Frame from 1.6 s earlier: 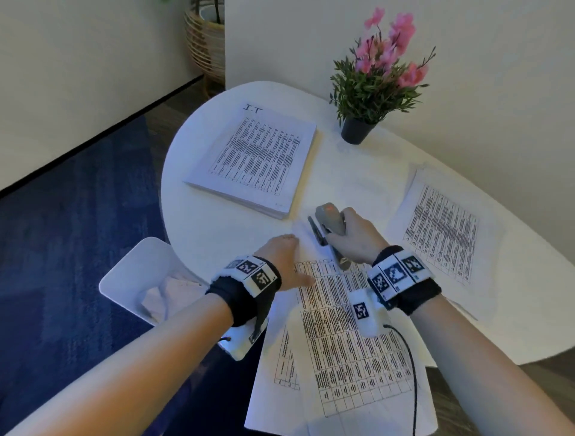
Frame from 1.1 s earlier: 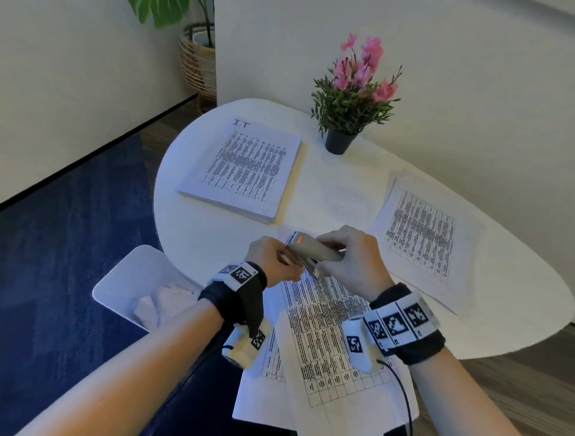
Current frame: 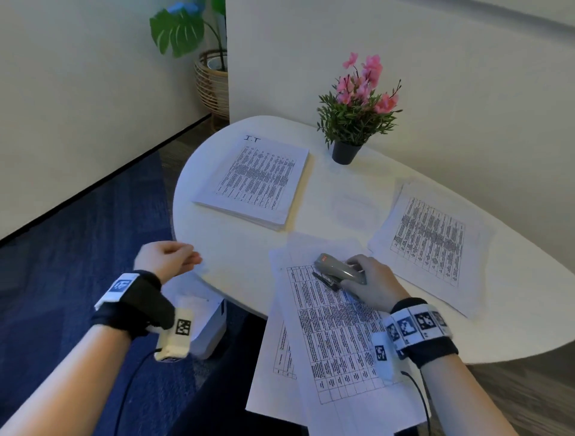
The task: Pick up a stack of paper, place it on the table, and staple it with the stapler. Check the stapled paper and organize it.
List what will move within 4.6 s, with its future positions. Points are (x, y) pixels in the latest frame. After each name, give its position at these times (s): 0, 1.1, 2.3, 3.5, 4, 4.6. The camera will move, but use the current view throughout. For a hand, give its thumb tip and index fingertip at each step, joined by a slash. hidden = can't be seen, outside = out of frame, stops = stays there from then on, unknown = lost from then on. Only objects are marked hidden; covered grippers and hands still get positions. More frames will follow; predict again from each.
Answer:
gray stapler: (340, 271) (432, 311) (483, 339) stops
set of printed sheets: (332, 331) (347, 341) (320, 311) (375, 217) (371, 223) (372, 203)
left hand: (186, 250)/(191, 254) (283, 311)/(270, 305) (295, 307)/(279, 282) (346, 148)/(326, 120) (313, 152)/(282, 110) (339, 153)/(322, 130)
right hand: (342, 279)/(346, 261) (410, 294)/(412, 284) (348, 323)/(364, 322) (420, 192)/(435, 181) (396, 208)/(408, 202) (414, 190)/(424, 183)

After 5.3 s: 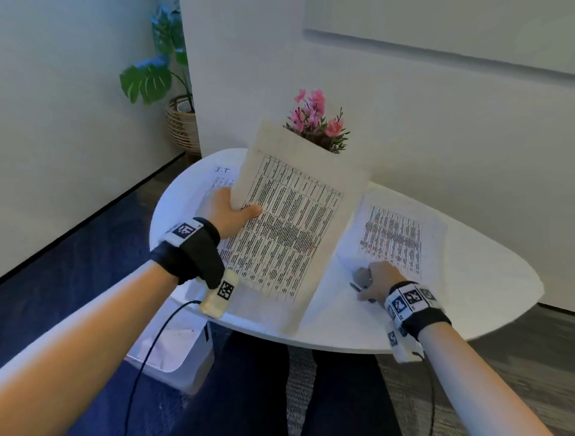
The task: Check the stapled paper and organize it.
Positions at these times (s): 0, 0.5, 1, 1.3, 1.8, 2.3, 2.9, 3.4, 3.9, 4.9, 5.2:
gray stapler: (363, 280) (411, 192) (409, 166) (388, 158) (373, 172) (334, 250) hidden hidden hidden (347, 262) (347, 262)
set of printed sheets: (287, 229) (287, 271) (304, 275) (306, 276) (309, 288) (243, 226) (215, 184) (203, 173) (199, 180) (240, 191) (240, 191)
left hand: (260, 204)/(250, 200) (275, 239)/(260, 238) (301, 245)/(289, 241) (306, 246)/(295, 239) (306, 253)/(293, 246) (221, 206)/(220, 201) (193, 188)/(194, 185) (182, 275)/(168, 261) (183, 273)/(171, 261) (191, 284)/(182, 266) (191, 283)/(181, 266)
right hand: (356, 296)/(369, 281) (401, 189)/(412, 192) (400, 138)/(402, 143) (384, 124)/(384, 136) (378, 137)/(378, 159) (335, 255)/(344, 256) (279, 231)/(276, 231) (268, 211)/(264, 210) (259, 217)/(263, 212) (402, 270)/(432, 286) (423, 264)/(440, 256)

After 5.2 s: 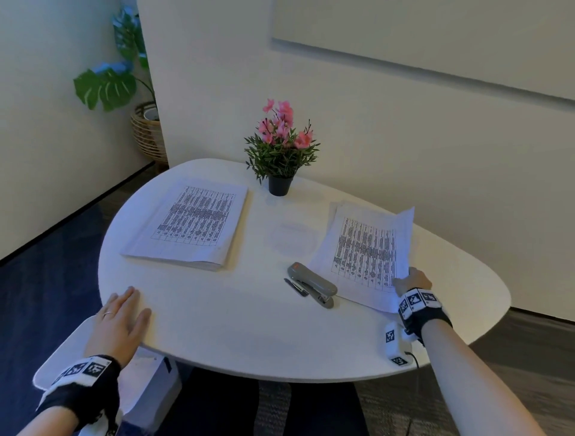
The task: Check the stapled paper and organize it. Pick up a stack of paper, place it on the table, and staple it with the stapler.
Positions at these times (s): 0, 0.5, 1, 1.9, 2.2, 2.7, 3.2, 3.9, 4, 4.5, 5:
gray stapler: (311, 284) (311, 284) (311, 284) (311, 284) (311, 284) hidden hidden (303, 279) (303, 278) (303, 292) (385, 213)
set of printed sheets: (365, 254) (379, 223) (361, 208) (341, 166) (315, 182) (267, 227) (213, 246) (209, 238) (204, 241) (219, 232) (255, 302)
loose bunch of printed sheets: hidden hidden hidden hidden hidden hidden (335, 237) (321, 250) stops
left hand: (145, 313)/(134, 293) (146, 311)/(138, 296) (285, 216)/(270, 197) (319, 114)/(317, 119) (283, 111)/(288, 113) (206, 148)/(210, 134) (169, 168)/(178, 173) (154, 154)/(162, 147) (157, 160)/(164, 152) (177, 155)/(184, 151) (196, 257)/(173, 228)
right hand: (396, 279)/(411, 270) (424, 257)/(422, 248) (410, 250)/(409, 240) (369, 245)/(371, 237) (387, 203)/(367, 202) (354, 211)/(331, 210) (389, 219)/(384, 227) (316, 289)/(327, 295) (313, 291)/(325, 281) (309, 286)/(318, 289) (389, 228)/(380, 231)

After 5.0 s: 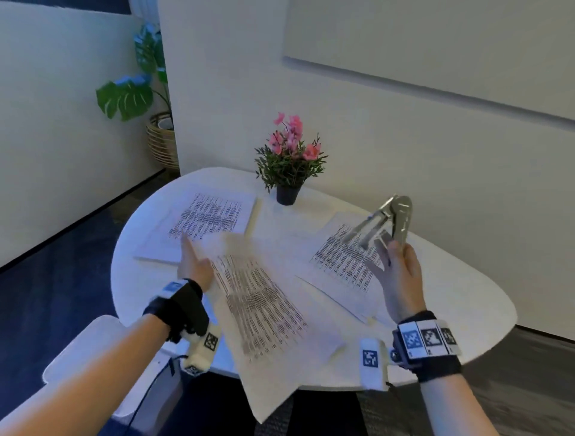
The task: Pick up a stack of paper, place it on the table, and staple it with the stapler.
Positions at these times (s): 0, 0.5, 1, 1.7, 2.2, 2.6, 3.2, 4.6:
gray stapler: (390, 223) (339, 257) (277, 295) (265, 285) (256, 279) (241, 276) (226, 284) (219, 293)
set of printed sheets: (261, 307) (270, 350) (263, 374) stops
left hand: (205, 260)/(185, 232) (217, 292)/(218, 250) (276, 340)/(270, 297) (279, 342)/(268, 301) (279, 341)/(269, 303) (260, 336)/(256, 301) (249, 337)/(231, 306) (252, 317)/(240, 312)
right hand: (393, 238)/(385, 241) (334, 261)/(338, 258) (287, 308)/(298, 301) (285, 288)/(288, 277) (278, 283)/(285, 270) (261, 281)/(273, 272) (255, 292)/(261, 282) (250, 309)/(255, 289)

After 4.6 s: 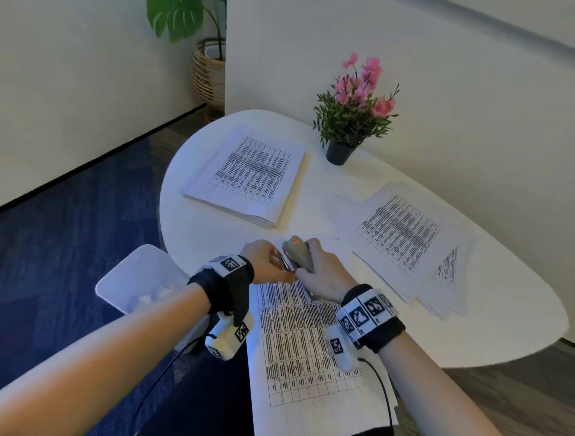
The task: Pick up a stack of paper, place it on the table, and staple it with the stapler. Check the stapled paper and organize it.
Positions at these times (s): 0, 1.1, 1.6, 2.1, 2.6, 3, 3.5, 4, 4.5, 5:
gray stapler: (297, 256) (399, 287) (411, 294) (411, 294) (411, 294) (411, 294) (411, 294) (401, 282) (395, 275) (391, 270)
set of printed sheets: (310, 340) (310, 340) (307, 335) (323, 260) (355, 215) (393, 186) (360, 224) (349, 208) (337, 203) (321, 261)
left hand: (297, 277)/(283, 269) (207, 264)/(203, 268) (271, 309)/(239, 288) (288, 253)/(292, 226) (311, 150)/(292, 124) (326, 161)/(300, 113) (329, 182)/(322, 162) (299, 205)/(291, 196) (294, 210)/(282, 213) (297, 246)/(262, 232)
right hand: (296, 268)/(302, 249) (392, 270)/(400, 264) (322, 294)/(351, 292) (361, 241)/(364, 243) (373, 205)/(381, 192) (409, 177)/(423, 172) (370, 207)/(386, 195) (357, 220)/(369, 219) (336, 233)/(352, 237) (385, 276)/(401, 282)

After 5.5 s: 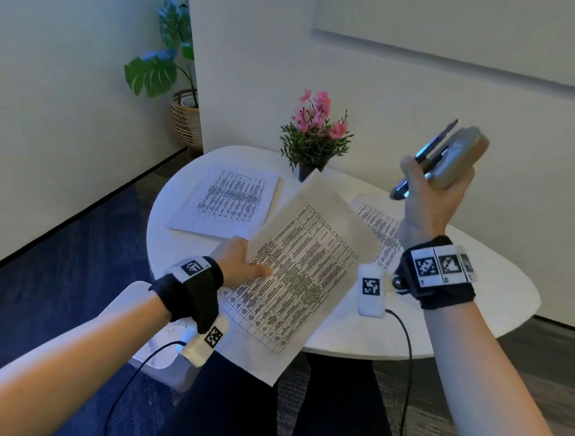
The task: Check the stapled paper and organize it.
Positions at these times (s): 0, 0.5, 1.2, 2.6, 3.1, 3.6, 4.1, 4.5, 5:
gray stapler: (445, 160) (383, 158) (367, 161) hidden hidden (335, 268) stops
set of printed sheets: (289, 277) (293, 282) (294, 283) (205, 196) (224, 196) (229, 200) stops
left hand: (275, 270)/(250, 267) (284, 274)/(262, 267) (287, 277)/(266, 271) (149, 214)/(157, 220) (131, 353)/(140, 345) (137, 360)/(144, 350) (135, 355)/(145, 345) (156, 335)/(166, 326) (150, 347)/(160, 337)
right hand: (407, 161)/(446, 155) (366, 140)/(368, 143) (363, 135)/(353, 147) (269, 218)/(263, 215) (254, 226)/(255, 226) (255, 235)/(256, 233) (309, 222)/(314, 221) (358, 262)/(397, 279) unknown

